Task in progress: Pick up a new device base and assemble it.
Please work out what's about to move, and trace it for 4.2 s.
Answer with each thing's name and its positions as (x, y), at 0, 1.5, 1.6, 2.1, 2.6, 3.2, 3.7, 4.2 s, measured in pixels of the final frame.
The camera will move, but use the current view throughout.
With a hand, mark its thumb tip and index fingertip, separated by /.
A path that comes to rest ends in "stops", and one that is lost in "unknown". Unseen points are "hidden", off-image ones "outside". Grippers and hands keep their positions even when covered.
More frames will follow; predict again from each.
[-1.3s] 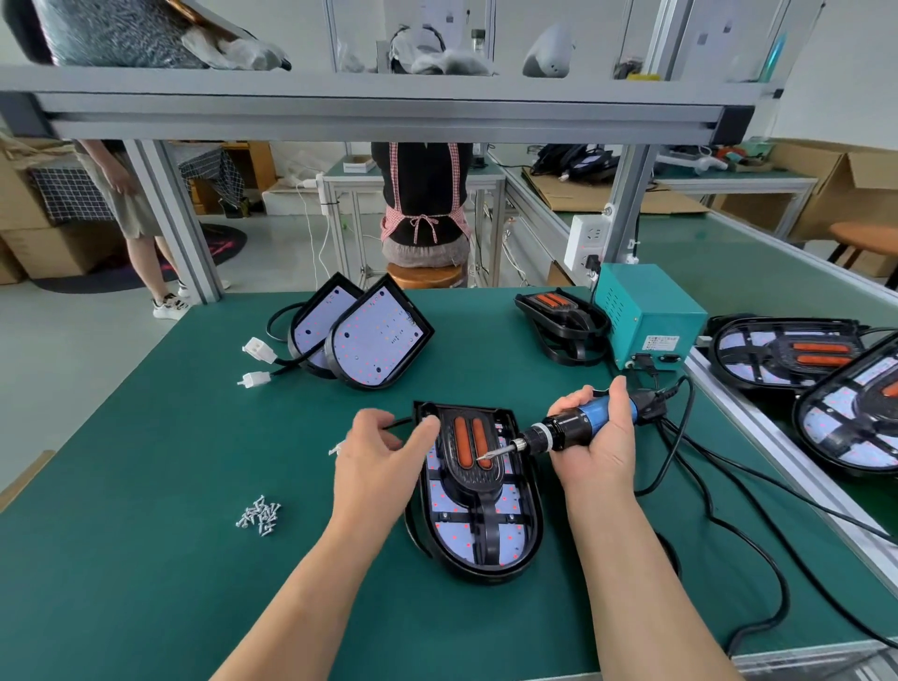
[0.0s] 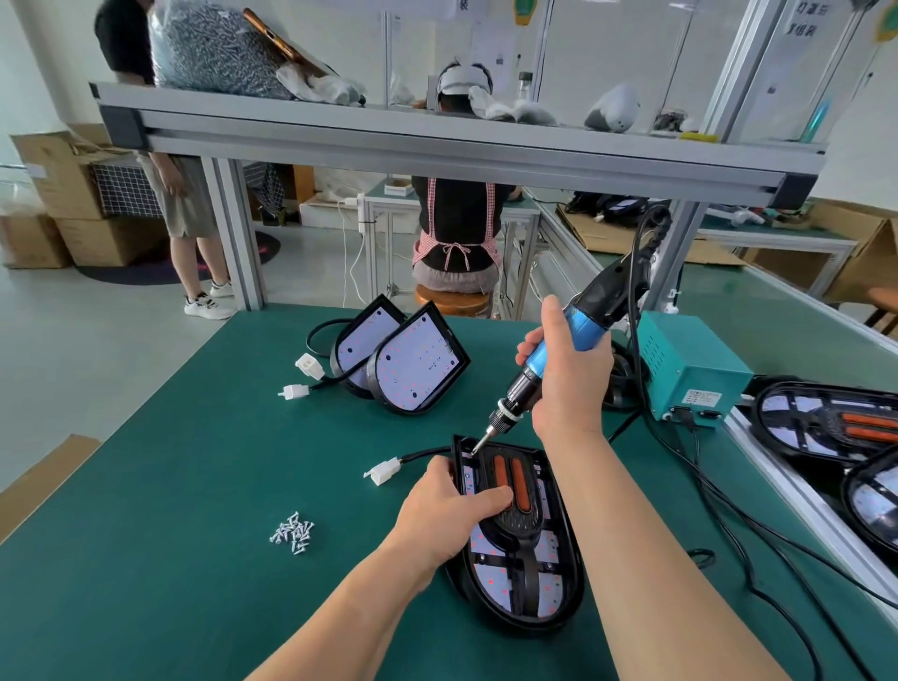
blue and black electric screwdriver: (568, 341) (535, 338) (538, 339) (639, 323) (632, 459) (640, 476) stops
assembled black device with orange strips: (515, 531) (512, 531) (514, 532) (515, 528) (514, 527) (515, 528) (500, 525) (495, 511)
left hand: (513, 491)/(477, 475) (508, 493)/(479, 459) (508, 494)/(482, 460) (511, 496)/(485, 461) (513, 497)/(489, 462) (512, 495)/(487, 461) (489, 477)/(474, 455) (423, 447)/(449, 440)
right hand: (545, 301)/(556, 319) (496, 328)/(509, 338) (498, 331)/(512, 337) (608, 286)/(620, 303) (607, 447)/(628, 460) (626, 466)/(643, 489) (508, 459)/(528, 463) (500, 482)/(497, 463)

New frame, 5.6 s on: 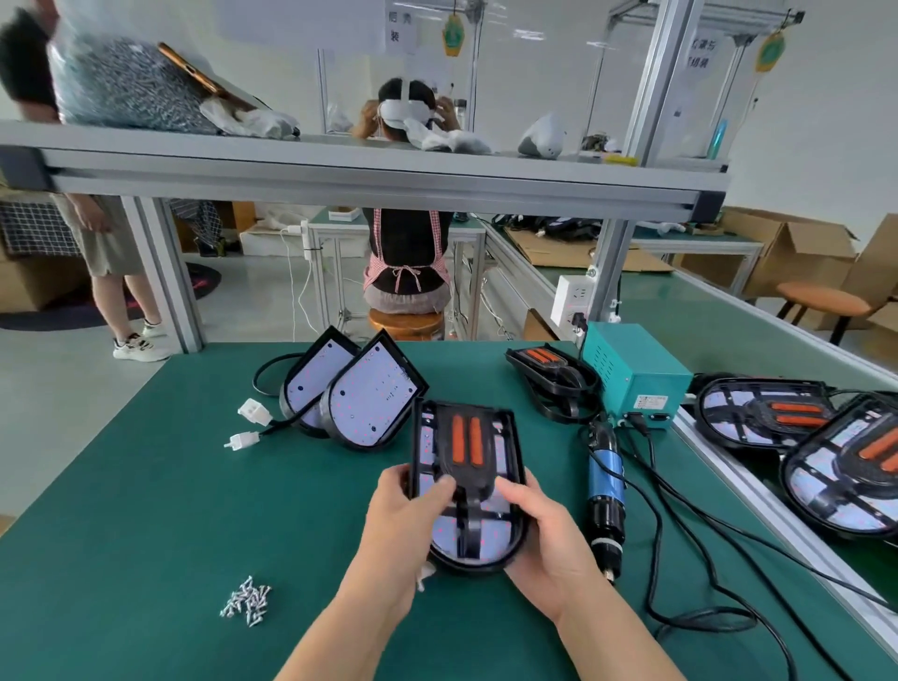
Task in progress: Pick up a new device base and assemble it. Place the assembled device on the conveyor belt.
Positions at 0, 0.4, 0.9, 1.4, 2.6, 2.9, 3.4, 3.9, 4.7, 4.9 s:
assembled black device with orange strips: (469, 484) (429, 465) (444, 462) (455, 469) (787, 415) (845, 431) (842, 425) (845, 407) (827, 434) (827, 435)
left hand: (458, 477)/(435, 469) (416, 466)/(414, 466) (399, 463)/(427, 476) (395, 468)/(411, 510) (413, 485)/(434, 489) (417, 486)/(435, 487) (432, 490)/(435, 492) (409, 487)/(433, 474) (427, 491)/(438, 489) (428, 490)/(439, 489)
right hand: (481, 486)/(464, 463) (451, 500)/(421, 501) (463, 494)/(429, 497) (474, 493)/(447, 487) (783, 441)/(743, 431) (808, 443)/(813, 443) (790, 444)/(832, 452) (790, 426)/(839, 435) (792, 438)/(858, 474) (791, 468)/(848, 504)

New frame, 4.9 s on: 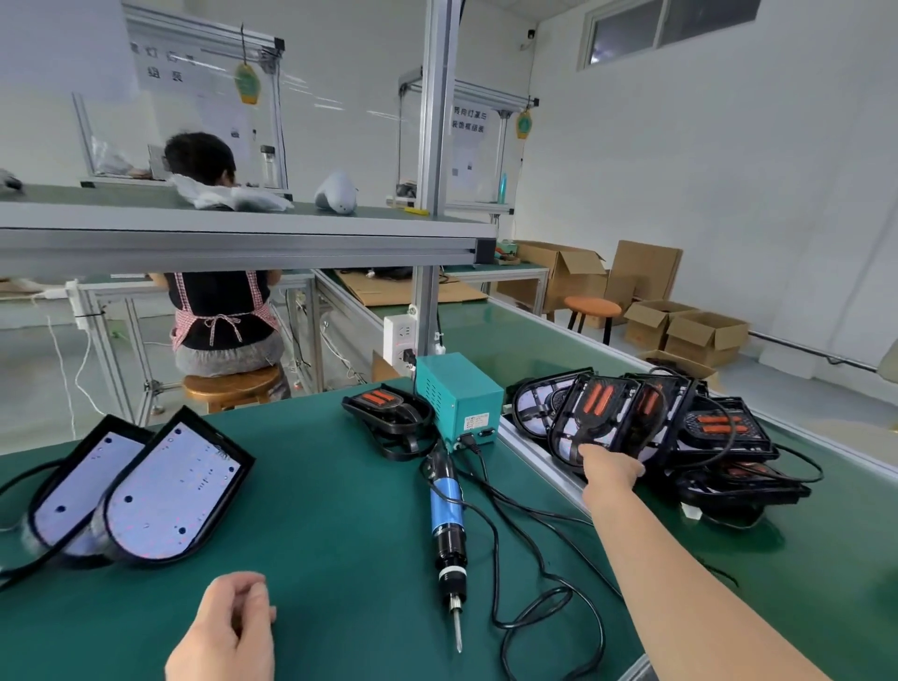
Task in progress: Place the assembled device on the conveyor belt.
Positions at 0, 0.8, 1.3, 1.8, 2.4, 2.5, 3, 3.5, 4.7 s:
assembled black device with orange strips: (596, 417) (556, 435) stops
black device base with white panel and cable: (174, 487) (174, 487) (174, 487) (174, 487) (174, 487) (174, 487) (178, 487) (203, 481) (261, 588)
left hand: (260, 584)/(271, 579) (257, 587)/(267, 584) (274, 595)/(279, 587) (263, 587)/(275, 583) (236, 550)/(213, 518) (193, 498)/(137, 466) (137, 495)/(109, 498) (152, 496)/(137, 501) (199, 589)/(172, 585)
right hand: (582, 449)/(621, 465) (370, 497)/(394, 461) (279, 568)/(262, 566) (277, 574)/(261, 578) (272, 574)/(259, 584) (272, 574)/(256, 581) (272, 572)/(256, 580) (278, 568)/(260, 573) (321, 562)/(291, 533)

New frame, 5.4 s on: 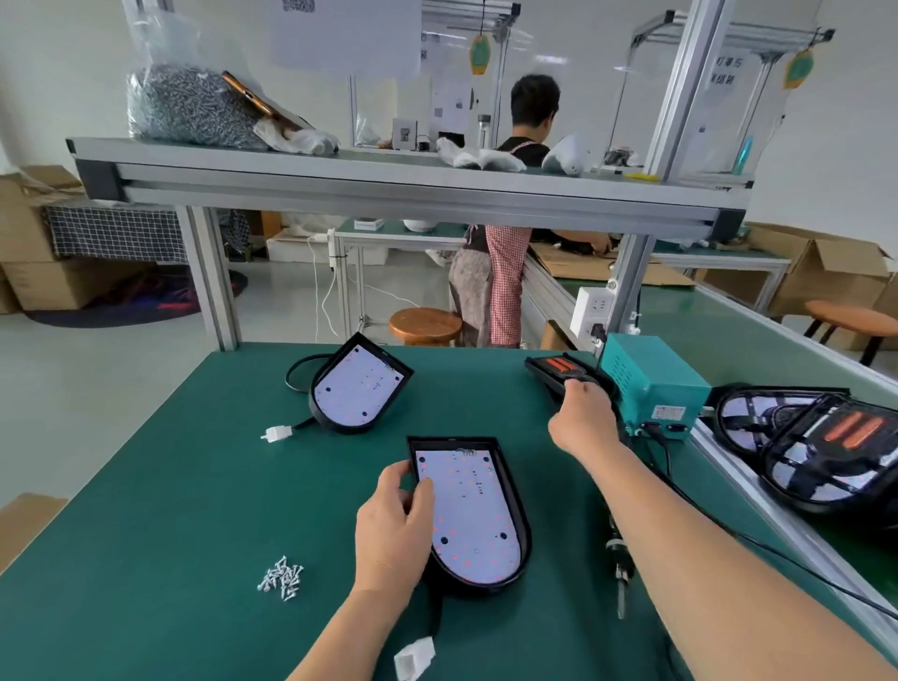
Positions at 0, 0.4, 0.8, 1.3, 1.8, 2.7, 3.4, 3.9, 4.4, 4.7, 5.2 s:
black device base with white panel and cable: (470, 511) (472, 514) (473, 515) (474, 516) (476, 515) (475, 515) (473, 515) (472, 520) (478, 553) stops
black cover frame with orange strips: (564, 371) (567, 380) (546, 404) (574, 348) (574, 368) (493, 407) (470, 491) (470, 498) (474, 530) stops
black cover frame with orange strips: (575, 398) (573, 394) (572, 389) (559, 456) stops
left hand: (420, 480)/(416, 463) (422, 484)/(417, 462) (425, 480)/(417, 459) (426, 478)/(417, 461) (426, 482)/(421, 462) (421, 472)/(437, 478) (429, 470)/(436, 479) (430, 481)/(434, 466) (345, 503)/(347, 514) (300, 565)/(290, 561) (317, 511)/(316, 524)
right hand: (564, 416)/(571, 387) (580, 413)/(581, 401) (552, 437)/(561, 434) (584, 359)/(590, 375) (569, 357)/(566, 363) (500, 437)/(505, 452) (448, 568)/(444, 566) (516, 534)/(526, 477) (529, 569)/(526, 505) stops

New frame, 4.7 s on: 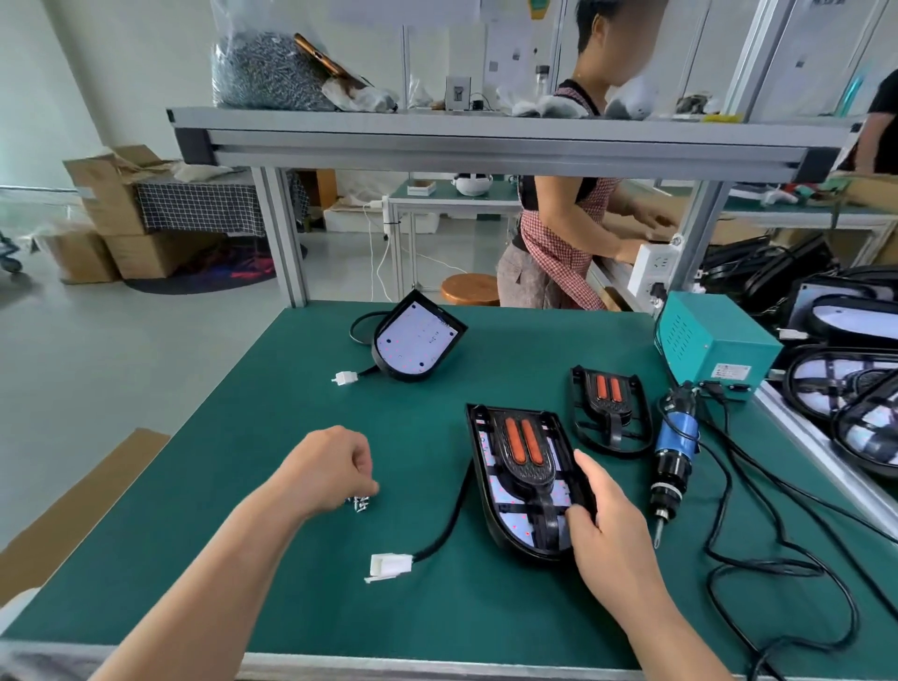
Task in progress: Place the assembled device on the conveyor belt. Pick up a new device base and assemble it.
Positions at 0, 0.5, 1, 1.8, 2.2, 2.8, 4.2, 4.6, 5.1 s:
blue and black electric screwdriver: (676, 444) (676, 444) (676, 444) (698, 442) (726, 449) (743, 392) (716, 390) (684, 328) (632, 324)
black device base with white panel and cable: (528, 483) (528, 481) (527, 503) (539, 506) (539, 506) (539, 506) (539, 506) (521, 500) (521, 503)
black cover frame with orange strips: (525, 462) (526, 461) (538, 485) (546, 487) (546, 487) (546, 487) (546, 487) (522, 475) (521, 475)
left hand: (370, 485)/(362, 480) (384, 440)/(384, 449) (529, 437)/(544, 437) (523, 442)/(544, 439) (541, 438)/(560, 439) (556, 456)/(564, 450) (557, 449)/(551, 401) (521, 444)/(440, 398) (515, 448)/(474, 443)
right hand: (577, 503)/(574, 448) (578, 503)/(575, 446) (569, 510)/(554, 457) (669, 433)/(684, 446) (712, 410)/(687, 413) (733, 341)/(734, 357) (693, 348)/(705, 357) (647, 304)/(670, 309) (596, 300)/(612, 305)

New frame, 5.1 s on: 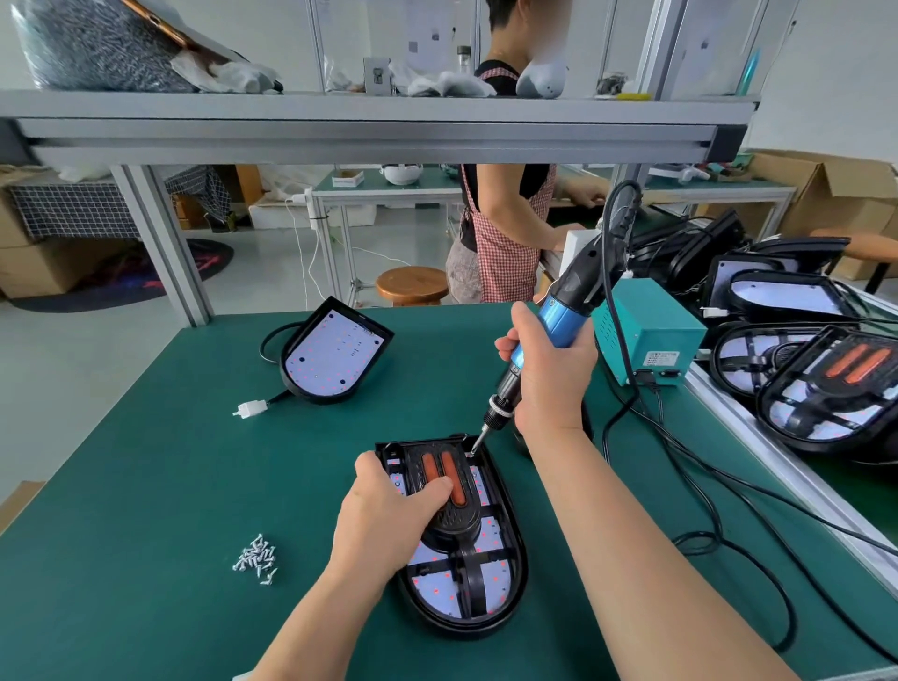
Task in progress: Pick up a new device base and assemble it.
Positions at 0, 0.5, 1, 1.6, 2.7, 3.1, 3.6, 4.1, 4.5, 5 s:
blue and black electric screwdriver: (554, 330) (550, 329) (536, 327) (522, 328) (620, 455) (600, 469) (602, 467) (652, 440) (656, 446) (661, 451)
left hand: (444, 475)/(399, 473) (446, 473)/(400, 472) (446, 471)/(396, 471) (445, 469)/(396, 471) (439, 459)/(398, 470) (239, 522)/(251, 525) (245, 499)/(245, 509) (476, 543)/(476, 536) (481, 545)/(476, 537) (485, 537)/(476, 532)
right hand: (516, 304)/(536, 305) (510, 307)/(531, 304) (499, 306)/(518, 302) (485, 320)/(500, 312) (618, 407)/(610, 423) (607, 418)/(588, 426) (605, 420)/(590, 430) (652, 379)/(652, 401) (652, 382)/(657, 403) (660, 388)/(663, 405)

